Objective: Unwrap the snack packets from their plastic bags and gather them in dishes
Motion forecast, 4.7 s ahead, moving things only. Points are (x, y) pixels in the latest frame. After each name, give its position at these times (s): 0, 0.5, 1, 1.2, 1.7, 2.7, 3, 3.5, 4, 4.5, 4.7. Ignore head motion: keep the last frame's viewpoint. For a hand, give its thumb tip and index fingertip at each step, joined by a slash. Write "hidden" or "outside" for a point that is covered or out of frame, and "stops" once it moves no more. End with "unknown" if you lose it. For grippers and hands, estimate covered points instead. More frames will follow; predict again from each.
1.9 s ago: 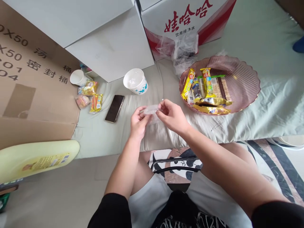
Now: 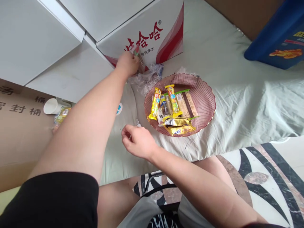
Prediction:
red and brown snack packet: (138, 60) (122, 137) (121, 146) (114, 145) (123, 151) (119, 143) (115, 142) (114, 139) (103, 142) (110, 139) (114, 139)
clear plastic wrap sheet: (139, 61) (115, 131) (113, 136) (105, 135) (120, 149) (117, 144) (114, 143) (112, 140) (102, 143) (110, 139) (113, 140)
white utility knife: (139, 124) (139, 124) (139, 124) (139, 124) (139, 124) (139, 124) (139, 124) (139, 124) (143, 134) (125, 143) (121, 147)
left hand: (140, 60)/(139, 64) (124, 143)/(118, 131) (116, 157)/(111, 133) (119, 154)/(125, 134) (130, 158)/(130, 140) (118, 141)/(124, 133) (121, 144)/(121, 135) (114, 144)/(109, 130) (110, 146)/(99, 134) (114, 145)/(105, 130) (120, 147)/(110, 130)
right hand: (124, 138)/(121, 139) (122, 127)/(126, 122) (126, 144)/(134, 120) (121, 145)/(127, 126) (118, 153)/(122, 145) (130, 158)/(124, 159) (129, 153)/(121, 148) (131, 154)/(122, 145) (145, 141)/(145, 130) (124, 151)/(130, 147) (119, 156)/(126, 151)

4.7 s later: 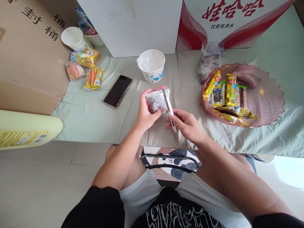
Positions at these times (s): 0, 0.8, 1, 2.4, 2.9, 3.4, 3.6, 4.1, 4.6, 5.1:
red and brown snack packet: (157, 100) (149, 99) (164, 106) (164, 115) (164, 115) (163, 117) (163, 116) (163, 117) (171, 112) (234, 112)
clear plastic wrap sheet: (157, 100) (150, 99) (165, 105) (160, 114) (162, 118) (160, 123) (159, 124) (155, 128) (156, 124) (155, 119)
white utility knife: (169, 110) (175, 109) (181, 106) stops
left hand: (166, 109)/(151, 90) (154, 103)/(139, 92) (163, 106)/(153, 106) (142, 124)/(142, 109) (150, 150)/(148, 150) (148, 129)/(148, 108) (145, 119)/(147, 111) (152, 118)/(149, 121) (148, 107)/(144, 109) (147, 102)/(143, 104)
right hand: (167, 117)/(165, 117) (179, 113)/(176, 109) (184, 111)/(179, 104) (189, 123)/(184, 127) (183, 133)/(182, 133) (173, 124)/(165, 117) (168, 127)/(161, 118) (167, 128)/(161, 112) (171, 120)/(168, 108) (223, 122)/(238, 103)

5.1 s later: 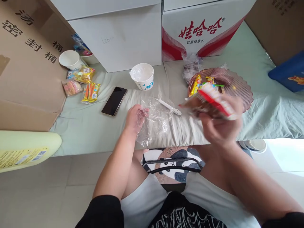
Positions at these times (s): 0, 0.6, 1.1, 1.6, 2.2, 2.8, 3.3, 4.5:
red and brown snack packet: (210, 104) (233, 88) stops
clear plastic wrap sheet: (152, 122) (147, 133) (151, 127) (158, 119) (160, 118) (169, 127) (168, 124) (166, 116)
left hand: (143, 107)/(139, 109) (146, 111)/(141, 117) (132, 103)/(139, 115) (141, 110)/(136, 106) (135, 106)/(132, 106) (126, 106)/(124, 114) (136, 117)/(136, 105) (164, 116)/(161, 114)
right hand: (204, 113)/(210, 96) (201, 112)/(200, 101) (167, 118)/(170, 118) (180, 109)/(183, 110) (187, 109)/(187, 111) (205, 118)/(196, 119) (202, 133)/(189, 121) (172, 119)/(173, 115)

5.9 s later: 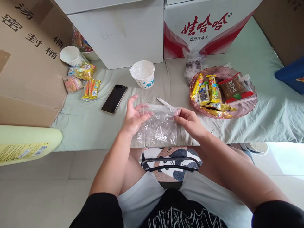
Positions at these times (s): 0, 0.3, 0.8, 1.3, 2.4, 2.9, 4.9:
clear plastic wrap sheet: (158, 125) (162, 121) (167, 119) (167, 113) (164, 112) (165, 122) (147, 74)
left hand: (151, 116)/(141, 100) (154, 118)/(146, 112) (160, 119)/(157, 115) (153, 114)/(151, 113) (168, 122)/(163, 109) (164, 116)/(159, 123) (151, 76)/(156, 70)
right hand: (172, 118)/(174, 117) (174, 114)/(175, 112) (176, 110)/(177, 112) (177, 113)/(176, 110) (169, 123)/(172, 122) (167, 119)/(173, 108) (173, 110)/(172, 111)

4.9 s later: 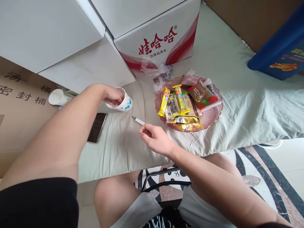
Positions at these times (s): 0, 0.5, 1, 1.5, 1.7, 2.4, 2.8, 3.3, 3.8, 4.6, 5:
dark snack packet in clear plastic: (161, 78) (157, 82) (149, 106) (140, 136) (139, 135) (133, 134) (135, 134) (141, 135) (145, 141) (137, 130) (132, 129)
left hand: (122, 102)/(125, 95) (166, 80)/(160, 78) unknown
right hand: (141, 136)/(140, 136) (144, 137)/(144, 138) (145, 137)/(145, 138) (144, 142)/(140, 132) (145, 140)/(140, 141) (131, 145)/(138, 146) (136, 144)/(139, 138) (140, 139)/(144, 124) (142, 146)/(134, 142) (142, 145)/(135, 140) (139, 145)/(138, 139)

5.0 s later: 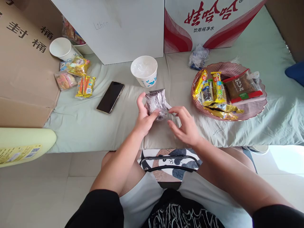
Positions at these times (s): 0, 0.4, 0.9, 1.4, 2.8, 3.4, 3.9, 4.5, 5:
white utility knife: (169, 106) (169, 106) (168, 106) (167, 105) (156, 111) (171, 106) (170, 109) stops
dark snack packet in clear plastic: (157, 104) (167, 111) (163, 106) (145, 98) (138, 96) (153, 107) (161, 116) (161, 118) (166, 122)
left hand: (163, 111)/(145, 91) (171, 122)/(168, 104) (166, 115)/(162, 110) (152, 107)/(144, 99) (143, 103)/(136, 98) (159, 115)/(143, 99) (154, 111)/(148, 102) (136, 113)/(129, 97) (129, 122)/(129, 125)
right hand: (168, 121)/(166, 115) (165, 119)/(170, 107) (170, 115)/(172, 106) (178, 115)/(175, 112) (167, 122)/(165, 123) (175, 114)/(177, 111) (171, 120)/(167, 110) (180, 120)/(170, 113) (187, 141)/(180, 146)

